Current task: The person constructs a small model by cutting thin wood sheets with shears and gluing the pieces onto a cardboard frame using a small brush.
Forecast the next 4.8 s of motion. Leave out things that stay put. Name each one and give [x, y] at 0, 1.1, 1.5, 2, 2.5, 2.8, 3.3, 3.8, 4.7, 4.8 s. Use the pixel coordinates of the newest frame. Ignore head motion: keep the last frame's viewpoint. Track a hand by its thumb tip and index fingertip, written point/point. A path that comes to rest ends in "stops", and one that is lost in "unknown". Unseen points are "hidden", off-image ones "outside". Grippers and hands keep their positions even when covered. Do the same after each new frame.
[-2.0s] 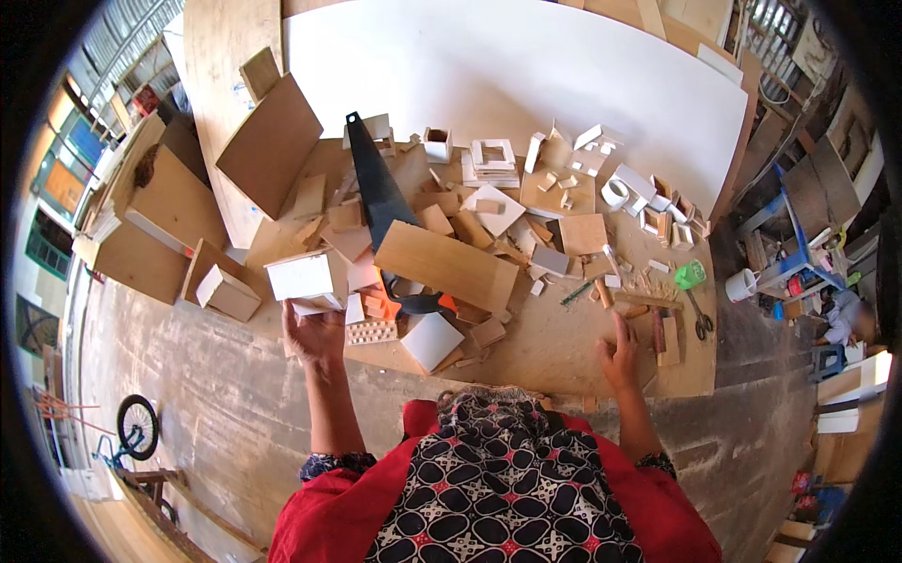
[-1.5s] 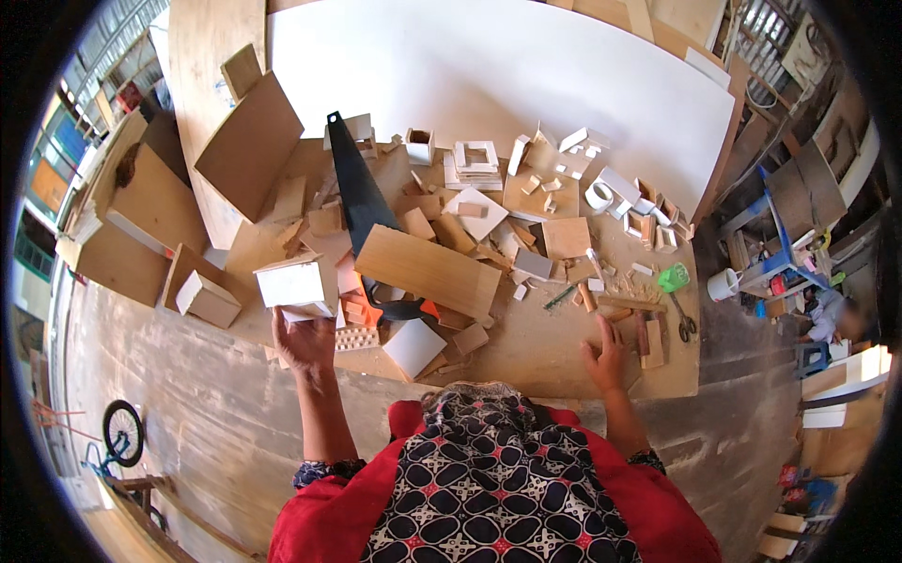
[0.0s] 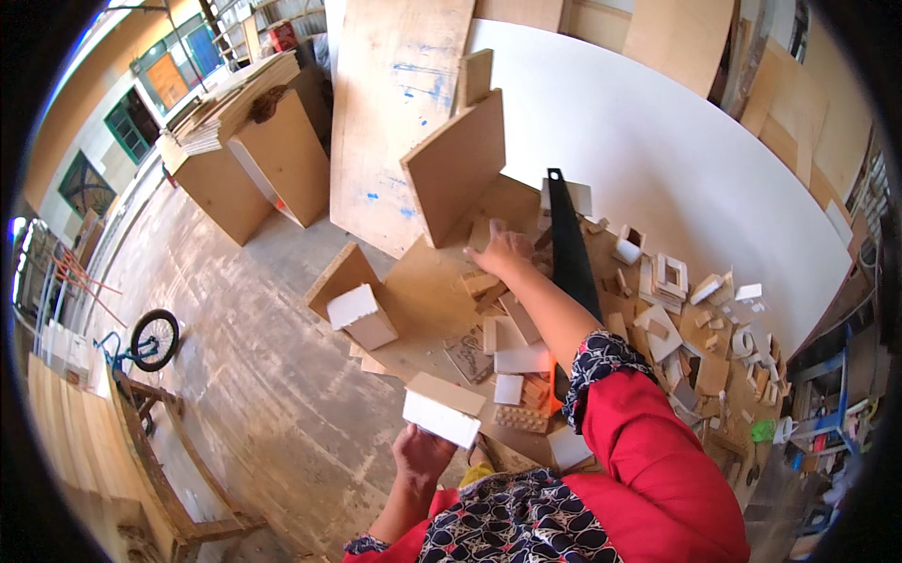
white miniature house: [444, 410] [462, 377] [461, 328] [475, 227] [478, 210] [479, 214] [498, 230] [503, 222] [496, 213] [497, 215]
small wooden block: [482, 232] [486, 233] [499, 241] stops
left hand: [409, 426]/[432, 388] [419, 384]/[448, 359] [421, 336]/[449, 315] [451, 229]/[464, 223] [441, 211]/[467, 200] [433, 224]/[464, 206] [444, 240]/[483, 221] [446, 236]/[475, 212] [444, 223]/[464, 204] [446, 223]/[467, 205]
right hand: [468, 253]/[499, 218] [506, 239]/[498, 232] [518, 231]/[520, 213] [645, 336]/[644, 320] [693, 406]/[692, 393] [620, 284]/[608, 270] [544, 203]/[534, 213] [534, 192]/[524, 198] [512, 180]/[519, 180] [515, 187]/[526, 184]

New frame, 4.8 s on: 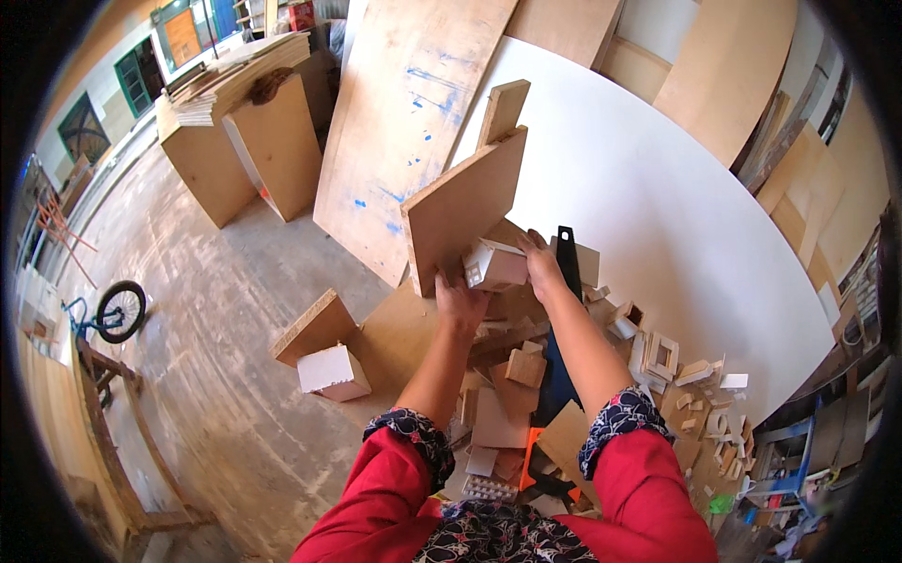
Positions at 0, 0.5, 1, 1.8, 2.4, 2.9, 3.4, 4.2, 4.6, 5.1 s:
thin rectangular wood sheet: [568, 442] [568, 442] [568, 442] [568, 442] [568, 442] [568, 442] [568, 442] [580, 443] [595, 410] [563, 344]
left hand: [438, 266]/[464, 248] [442, 258]/[468, 250] [437, 258]/[454, 261] [437, 269]/[457, 269] [444, 274]/[453, 271] [460, 401]/[468, 389] [433, 473]/[437, 469] [509, 504]/[509, 502] [467, 527]/[469, 523] [367, 455]/[322, 435]
right hand: [519, 237]/[529, 232] [520, 246]/[531, 234] [513, 242]/[530, 228] [516, 240]/[535, 222] [524, 241]/[542, 225] [606, 335]/[594, 321] [615, 474]/[610, 471] [582, 477]/[621, 438] [617, 416]/[613, 407] [579, 359]/[588, 335]

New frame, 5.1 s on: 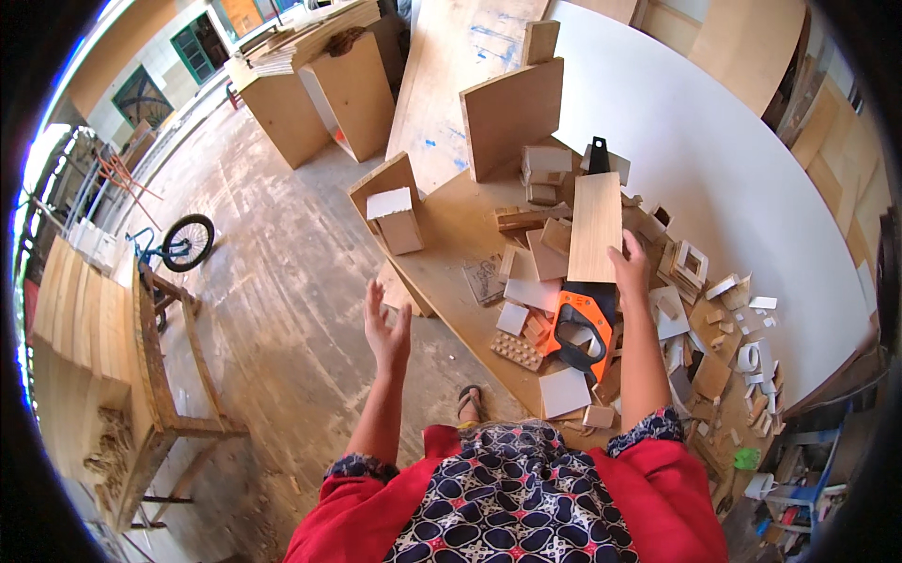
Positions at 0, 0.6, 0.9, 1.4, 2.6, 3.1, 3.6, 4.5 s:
thin rectangular wood sheet: [595, 228] [595, 233] [595, 233] [595, 233] [595, 233] [595, 233] [595, 233] [617, 199]
white and brown box frame: [395, 220] [393, 219] [393, 220] [557, 328] [649, 470] stops
left hand: [410, 305]/[374, 283] [424, 236]/[365, 225] [413, 235]/[364, 224] [541, 355]/[530, 296] [621, 458]/[629, 433] [605, 431]/[604, 425] [570, 278]/[583, 234] [594, 192]/[597, 187]
right hand: [611, 248]/[620, 231] [663, 356]/[681, 339] [668, 364]/[686, 347] [631, 383]/[648, 355] [647, 460]/[659, 442] [642, 460]/[658, 442] [645, 466]/[657, 454] [658, 519]/[664, 511]

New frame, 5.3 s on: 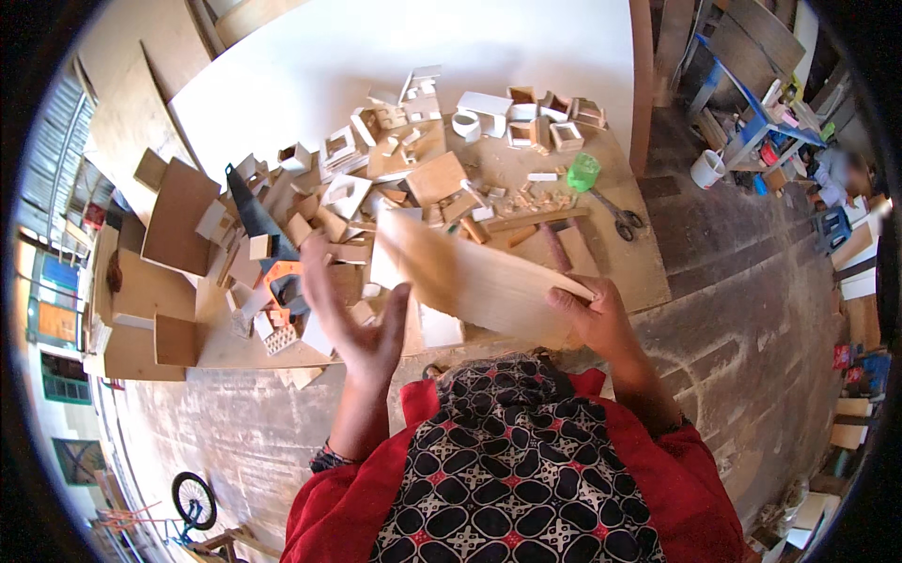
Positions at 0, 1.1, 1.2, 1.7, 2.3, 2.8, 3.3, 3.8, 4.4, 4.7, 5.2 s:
thin rectangular wood sheet: [482, 281] [464, 285] [483, 276] [519, 276] [513, 287] [497, 321] [444, 347] [465, 349] [473, 350] [476, 353] [483, 356]
black-handled shears: [620, 217] [611, 219] [612, 222] [624, 246] [563, 237] [554, 261] [543, 317] [544, 334] [548, 339] [550, 341] [555, 346]
left hand: [410, 289]/[339, 249] [477, 310]/[480, 301] [491, 304]/[495, 297] [517, 313]/[521, 305] [507, 319]/[512, 306] [485, 345]/[486, 336] [431, 339]/[432, 332] [453, 347]/[453, 343] [460, 352]/[460, 346] [463, 356]/[463, 351] [469, 359]/[468, 352]
right hand: [547, 298]/[543, 291] [619, 237]/[625, 218] [620, 237]/[627, 217] [628, 265]/[626, 250] [547, 267]/[554, 228] [526, 296]/[535, 267] [556, 359]/[548, 314] [560, 369]/[565, 338] [565, 375]/[559, 342] [568, 378]/[556, 347] [573, 382]/[563, 352]

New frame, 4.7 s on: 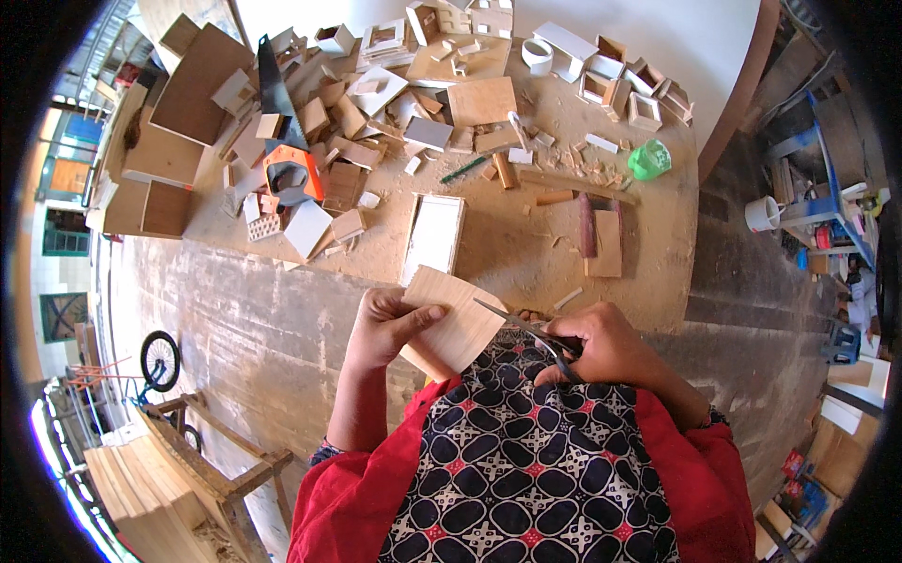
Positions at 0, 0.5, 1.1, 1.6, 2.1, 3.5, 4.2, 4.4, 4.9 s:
thin rectangular wood sheet: [451, 321] [455, 326] [456, 335] [459, 345] [467, 348] [508, 328] stops
black-handled shears: [538, 335] [542, 342] [543, 350] [545, 358] [549, 359] [566, 341] [569, 340] [570, 340] [571, 330]
left hand: [440, 312]/[442, 305] [444, 318]/[447, 309] [444, 325]/[447, 318] [446, 337]/[449, 329] [453, 342]/[457, 335] [507, 319]/[507, 313] [516, 325]/[510, 321] [513, 324]/[511, 318] [517, 316]/[517, 309]
right hand: [541, 384]/[544, 341] [544, 390]/[549, 349] [542, 398]/[554, 359] [546, 400]/[559, 368] [549, 402]/[561, 368] [562, 384]/[574, 351] [556, 380]/[575, 348] [556, 377]/[576, 346] [555, 365]/[584, 339]

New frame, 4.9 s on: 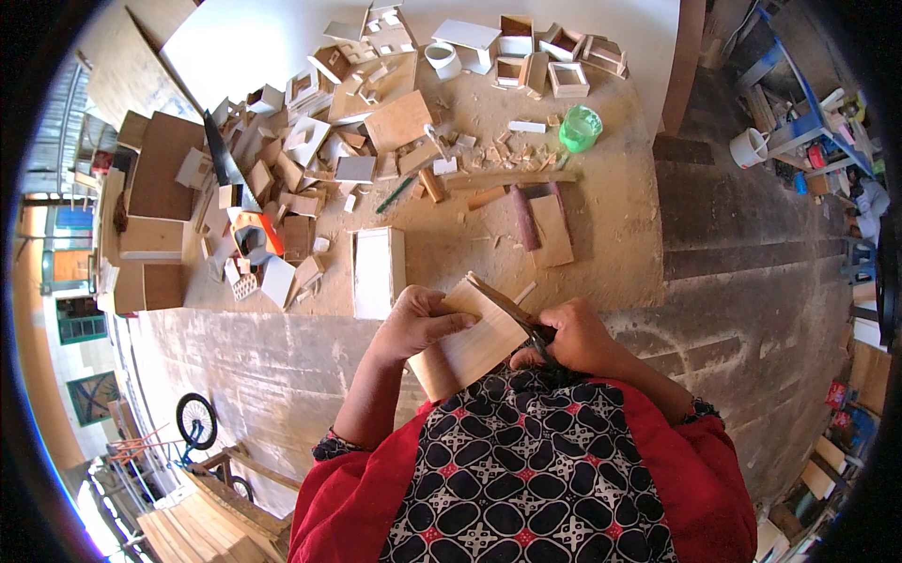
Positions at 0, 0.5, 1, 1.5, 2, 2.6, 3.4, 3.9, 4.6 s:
thin rectangular wood sheet: [468, 338] [473, 330] [473, 327] [469, 325] [457, 325] [442, 338] [433, 342] [341, 297] [396, 310]
black-handled shears: [527, 328] [529, 314] [528, 311] [532, 305] [552, 319] [523, 336] [518, 336] [506, 318] [485, 284]
left hand: [467, 325]/[468, 318] [479, 311]/[480, 306] [480, 305]/[481, 301] [480, 299]/[481, 296] [461, 303]/[463, 298] [434, 318]/[438, 312] [431, 335]/[426, 336] [313, 295]/[309, 284] [358, 316]/[340, 289]
right hand: [514, 367]/[545, 334] [516, 346]/[544, 319] [516, 343]/[535, 315] [517, 329]/[530, 309] [538, 355]/[550, 319] [523, 380]/[529, 335] [514, 378]/[533, 339] [488, 362]/[486, 315] [468, 330]/[469, 306]

